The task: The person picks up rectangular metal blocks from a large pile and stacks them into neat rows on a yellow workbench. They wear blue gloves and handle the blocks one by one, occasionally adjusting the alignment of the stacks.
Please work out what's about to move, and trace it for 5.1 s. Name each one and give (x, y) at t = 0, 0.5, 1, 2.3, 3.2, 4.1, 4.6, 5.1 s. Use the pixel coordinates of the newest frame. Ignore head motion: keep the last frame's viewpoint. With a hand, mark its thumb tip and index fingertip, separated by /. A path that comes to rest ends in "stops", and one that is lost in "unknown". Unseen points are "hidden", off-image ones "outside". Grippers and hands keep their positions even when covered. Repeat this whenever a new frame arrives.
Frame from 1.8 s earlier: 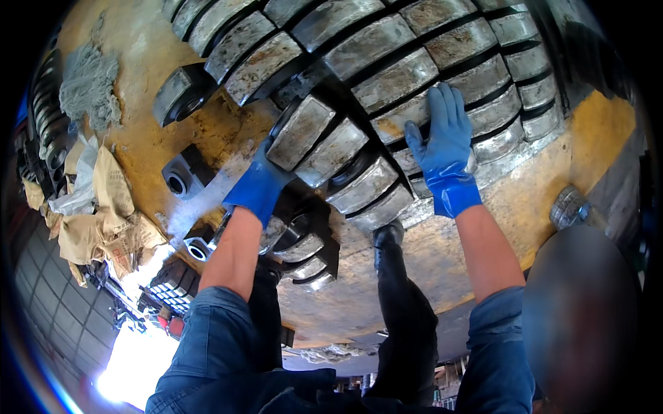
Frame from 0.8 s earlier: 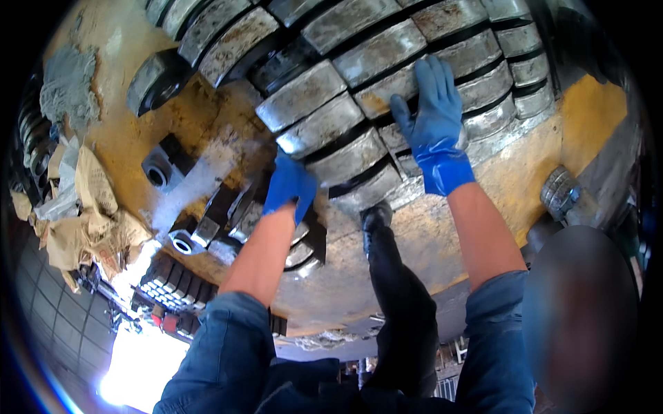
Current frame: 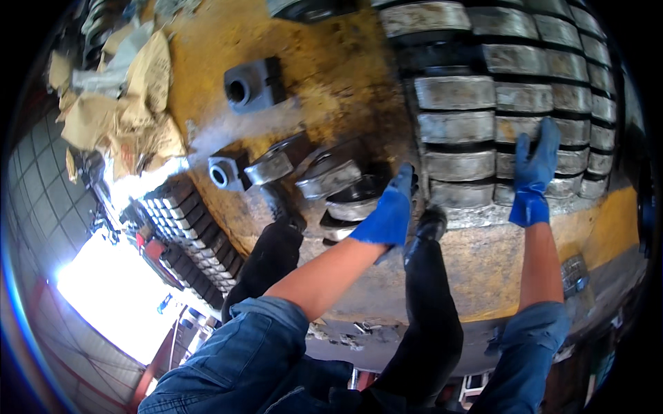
left hand: (404, 164)/(414, 172) (265, 191)/(246, 178) (300, 177)/(293, 143) (225, 206)/(216, 198) (99, 145)/(111, 134) (86, 19)/(96, 14) unknown
right hand: (524, 134)/(546, 119) (450, 155)/(459, 127) (365, 185)/(372, 158) (452, 331)/(473, 327) (339, 412)/(348, 408) (177, 309)/(203, 315) (175, 266)/(186, 270) (202, 171)/(217, 170)

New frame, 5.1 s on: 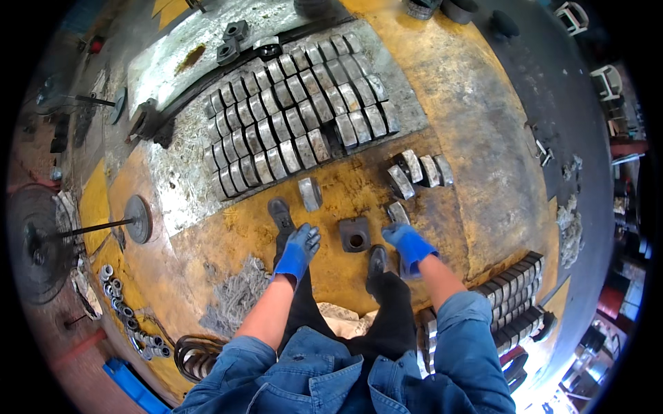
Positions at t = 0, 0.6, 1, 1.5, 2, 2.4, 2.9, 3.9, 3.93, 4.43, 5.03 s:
rusty metal block with bore: (319, 145) (321, 147) (319, 151) (367, 190) stops
tarnished metal block: (305, 151) (305, 151) (305, 151) (305, 151) (305, 151) (305, 153) (313, 160) (349, 199) stops
grey metal block with bore: (310, 194) (310, 194) (310, 194) (310, 194) (310, 194) (310, 194) (310, 194) (310, 194) (306, 191) (317, 195) (339, 150)
left hand: (306, 224)/(308, 225) (290, 202)/(294, 203) (293, 195)/(296, 197) (314, 197)/(316, 198) (298, 189)/(300, 191) (291, 187)/(293, 191) (297, 187)/(300, 188) (283, 184)/(288, 186) (283, 184)/(287, 187) (288, 183)/(290, 187) (292, 174)/(293, 178)
right hand: (383, 231)/(387, 232) (324, 152)/(339, 143) (315, 147)/(328, 143) (364, 188)/(374, 182) (329, 192)/(340, 179) (298, 158)/(316, 145) (308, 158)/(321, 150) (307, 194)/(320, 183) (305, 196)/(319, 185) (312, 191)/(322, 186) (353, 162)/(338, 151)

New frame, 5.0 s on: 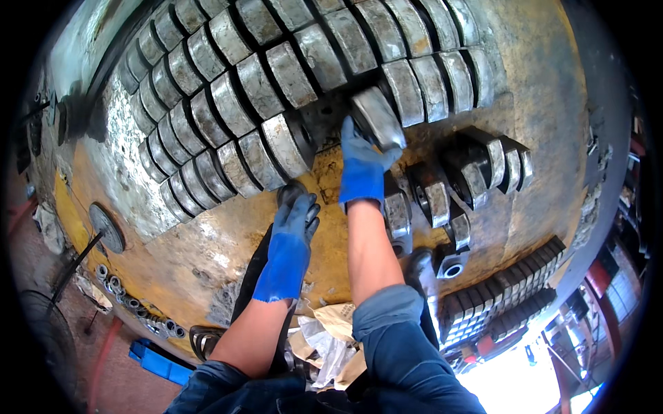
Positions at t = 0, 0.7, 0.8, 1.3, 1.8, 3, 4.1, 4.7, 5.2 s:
grey metal block with bore: (377, 119) (358, 109) (361, 110) (368, 105) (361, 102) (368, 106) stops
shiny metal block with bore: (287, 145) (287, 145) (287, 145) (287, 145) (287, 145) (338, 198) (359, 217) stops
worn metal block with bore: (261, 160) (261, 160) (261, 160) (261, 160) (261, 160) (261, 160) (276, 176) (315, 220) hidden
left hand: (302, 197)/(302, 191) (332, 116)/(324, 118) (347, 104)/(338, 108) (362, 101)/(355, 101) (357, 108)/(349, 105) (282, 205)/(280, 195) (235, 199)/(237, 193) (222, 194)/(224, 187) (204, 192)/(209, 187)
right hand: (405, 147)/(374, 119) (384, 144)/(359, 147) (378, 133)/(361, 133) (359, 129)/(366, 123) (361, 136)/(365, 132) (326, 202)/(347, 177) (272, 180)/(298, 154) (312, 224)/(328, 206) (234, 163)/(254, 142)

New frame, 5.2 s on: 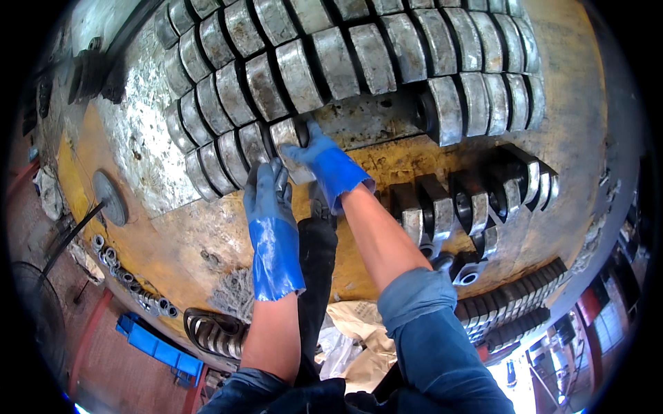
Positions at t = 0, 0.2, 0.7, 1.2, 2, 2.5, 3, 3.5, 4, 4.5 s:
worn metal block with bore: (293, 148) (316, 158) (347, 198) (368, 205) (359, 197) (359, 196) (352, 205) (359, 203) stops
dark square block with large hole: (428, 249) (428, 249) (428, 249) (428, 249) (418, 246) (437, 275) (419, 123) (402, 123) (407, 123) (401, 106)
left hand: (260, 169)/(261, 163) (273, 169)/(272, 162) (298, 176)/(291, 167) (356, 193)/(336, 187) (373, 216)/(356, 202) (369, 205)/(360, 192) (326, 185)/(327, 176) (341, 167)/(339, 161) (374, 93)/(397, 94) (374, 116)/(375, 117)
right hand: (288, 141)/(307, 123) (308, 160)/(333, 133) (345, 198)/(365, 180) (404, 261)/(419, 253) (409, 261)/(411, 257) (436, 299)/(438, 302) (398, 169)/(404, 165) (399, 179)/(398, 166) (447, 251)/(452, 240) (487, 232)/(494, 222)

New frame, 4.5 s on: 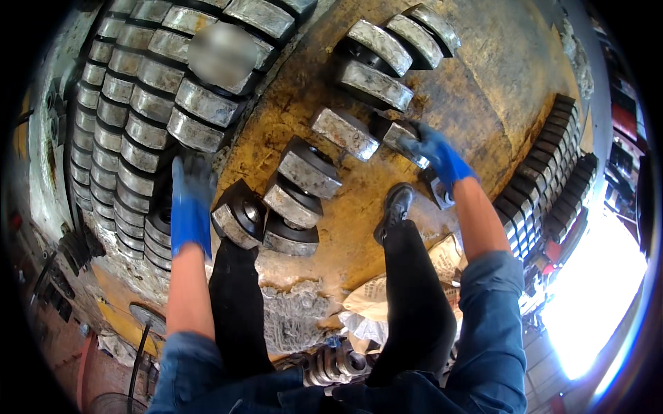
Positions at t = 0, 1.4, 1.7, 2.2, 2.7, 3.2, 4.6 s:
worn metal block with bore: (161, 228) (161, 228) (161, 228) (161, 228) (161, 228) (161, 228) (346, 241)
square metal block with collared hole: (437, 187) (447, 208) (403, 262) (209, 179) (181, 171) (187, 166) (187, 166)
left hand: (174, 163)/(192, 154) (258, 229)/(265, 216) (291, 227)/(295, 210) (206, 230)/(209, 216) (184, 246)/(197, 236) (149, 282)/(159, 273) (187, 254)/(181, 246)
right hand: (406, 137)/(413, 119) (451, 226)/(454, 216) (415, 268)/(422, 259) (243, 185)/(246, 175) (222, 191)/(224, 175) (179, 217)/(181, 195) (357, 219)/(352, 220)

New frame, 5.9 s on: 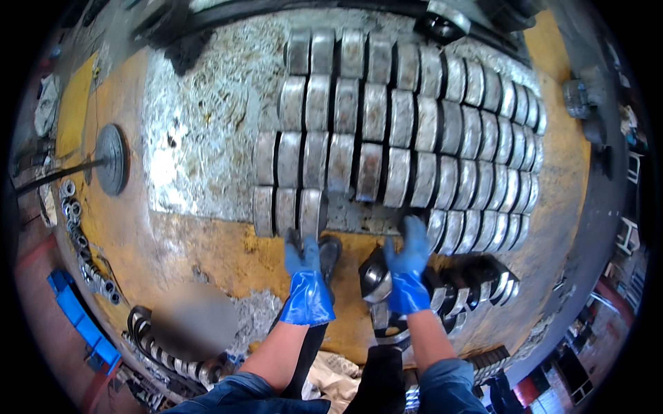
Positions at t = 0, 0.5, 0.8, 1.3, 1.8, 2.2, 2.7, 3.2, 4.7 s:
dull steel block: (263, 211) (261, 203) (260, 203) (256, 201) (246, 213) (209, 147) (269, 60) (267, 65) (276, 68)
dull steel block: (265, 158) (265, 158) (265, 158) (265, 158) (265, 158) (265, 158) (265, 158) (265, 158) (270, 117)
left hand: (306, 238)/(287, 229) (279, 206)/(248, 201) (279, 203)/(244, 195) (277, 204)/(242, 193) (250, 215)/(253, 213) (211, 149)/(214, 148) (270, 78)/(275, 54) (253, 42)/(273, 52) (249, 127)/(258, 137)
right hand: (386, 236)/(406, 216) (413, 217)/(444, 196) (416, 212)/(441, 191) (401, 155)/(424, 143) (381, 132)/(406, 127) stops

